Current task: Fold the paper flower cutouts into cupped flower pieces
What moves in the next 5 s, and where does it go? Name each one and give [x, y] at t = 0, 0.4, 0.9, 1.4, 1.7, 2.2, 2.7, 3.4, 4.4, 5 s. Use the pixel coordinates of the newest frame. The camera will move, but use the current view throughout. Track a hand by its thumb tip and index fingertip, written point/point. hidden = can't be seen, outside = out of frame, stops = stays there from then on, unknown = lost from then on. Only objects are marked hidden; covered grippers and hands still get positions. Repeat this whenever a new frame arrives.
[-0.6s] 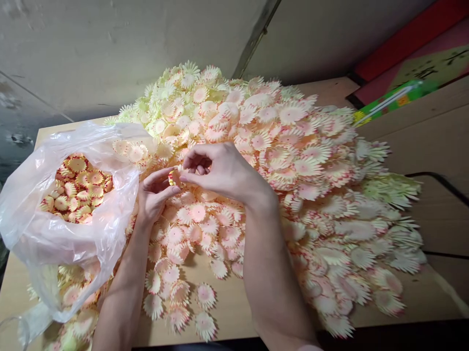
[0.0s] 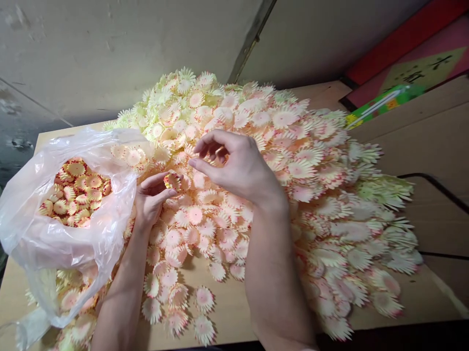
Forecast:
right hand: [192, 163]/[196, 158] [179, 183]/[177, 179] [189, 171]/[188, 168] [184, 168]/[184, 166] [175, 179]/[175, 175] [175, 179]/[176, 175] [177, 179]/[176, 175] [185, 174]/[184, 172] [184, 180]/[184, 174] [185, 180]/[179, 185]

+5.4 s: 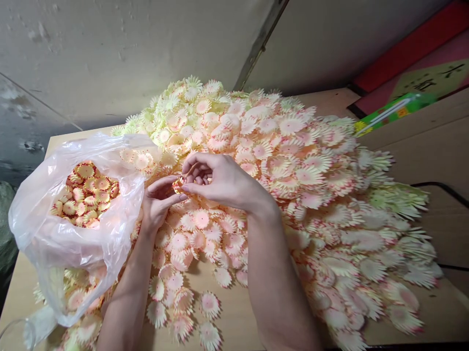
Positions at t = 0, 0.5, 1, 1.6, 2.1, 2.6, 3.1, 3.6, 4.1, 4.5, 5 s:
right hand: [186, 187]/[184, 180] [190, 183]/[185, 177] [187, 175]/[188, 170] [202, 154]/[209, 149] [185, 189]/[178, 190] [186, 187]/[185, 186] [190, 184]/[186, 183] [190, 182]/[186, 180] [184, 185]/[180, 179] [190, 180]/[188, 175] [183, 187]/[179, 177]

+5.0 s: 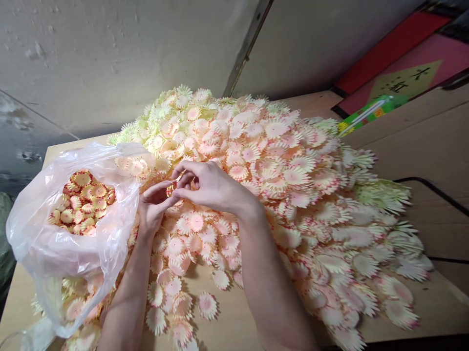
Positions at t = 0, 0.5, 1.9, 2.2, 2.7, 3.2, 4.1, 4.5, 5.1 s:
bunch of pink paper flower cutouts: [182, 320] [182, 320] [184, 296] [224, 183] hidden hidden hidden hidden hidden
right hand: [177, 192]/[173, 183] [198, 166]/[190, 168] [201, 297]/[177, 297] [233, 203]/[212, 170] [179, 198]/[171, 194] [188, 192]/[180, 190] [183, 188]/[182, 186] [184, 191]/[186, 184] [187, 183]/[189, 179]

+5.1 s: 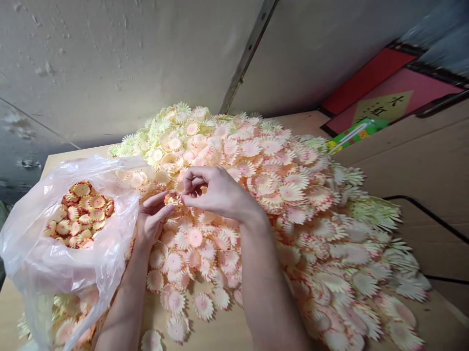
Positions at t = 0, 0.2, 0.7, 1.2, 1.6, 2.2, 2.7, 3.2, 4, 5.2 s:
right hand: [187, 197]/[189, 194] [189, 191]/[189, 188] [188, 176]/[193, 174] [179, 204]/[175, 204] [183, 202]/[180, 200] [180, 203]/[183, 198] [183, 202]/[180, 201] [184, 204]/[181, 202] [183, 191]/[183, 192] [184, 199]/[178, 203]

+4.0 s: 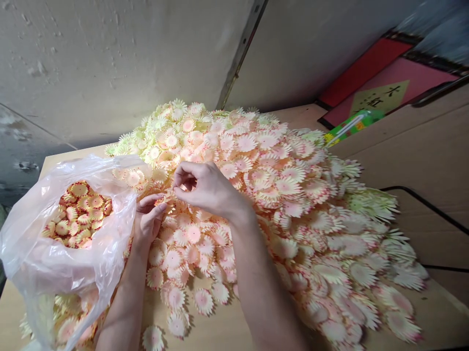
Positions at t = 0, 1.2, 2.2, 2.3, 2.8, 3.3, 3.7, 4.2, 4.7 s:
small stack of red-tipped paper flower cutouts: [167, 202] [168, 199] [168, 196] [168, 196] [166, 196] [167, 196] [170, 195] [172, 201] [163, 193]
left hand: [166, 204]/[159, 197] [165, 199]/[159, 196] [166, 200]/[164, 201] [166, 200]/[163, 202] [163, 197]/[161, 200] [161, 199]/[163, 198] [167, 200]/[163, 201] [167, 201]/[165, 202] [160, 200]/[153, 183]
right hand: [180, 188]/[179, 189] [181, 196]/[175, 200] [185, 180]/[186, 181] [186, 176]/[185, 177] [198, 162]/[191, 157] [172, 196]/[167, 197] [182, 180]/[177, 180] [194, 158]/[199, 157] [173, 192]/[165, 192]

